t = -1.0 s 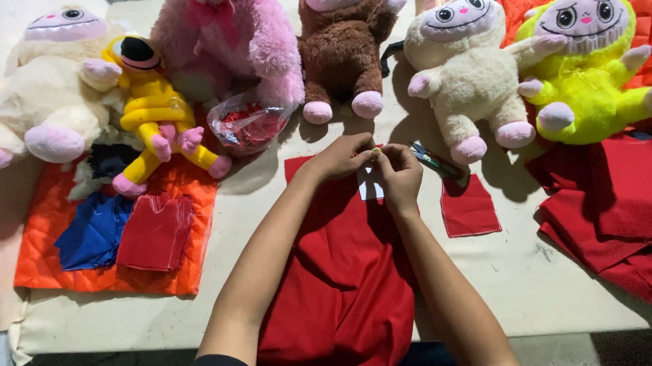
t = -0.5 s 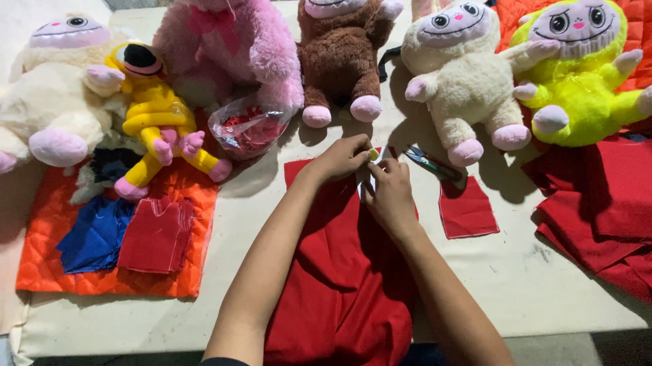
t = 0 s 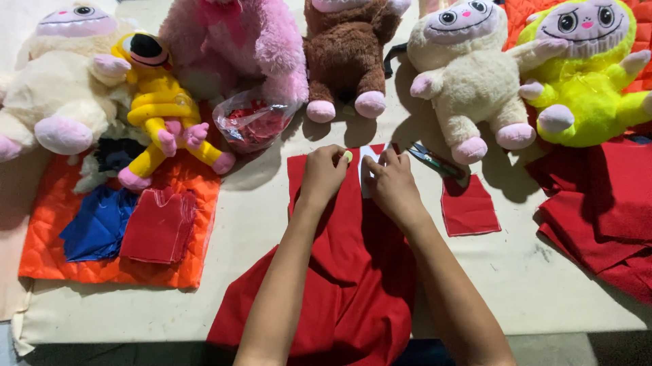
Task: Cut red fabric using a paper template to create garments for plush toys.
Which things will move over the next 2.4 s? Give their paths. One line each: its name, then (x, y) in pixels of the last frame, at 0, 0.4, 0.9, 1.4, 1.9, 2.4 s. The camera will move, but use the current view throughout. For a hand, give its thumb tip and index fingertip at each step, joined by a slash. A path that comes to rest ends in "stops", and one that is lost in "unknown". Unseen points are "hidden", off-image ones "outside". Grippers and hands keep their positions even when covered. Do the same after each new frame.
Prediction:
left hand: (345, 159)/(348, 157) (348, 161)/(349, 155) (355, 161)/(358, 159) (351, 160)/(354, 155) (354, 166)/(355, 163) (356, 179)/(357, 174)

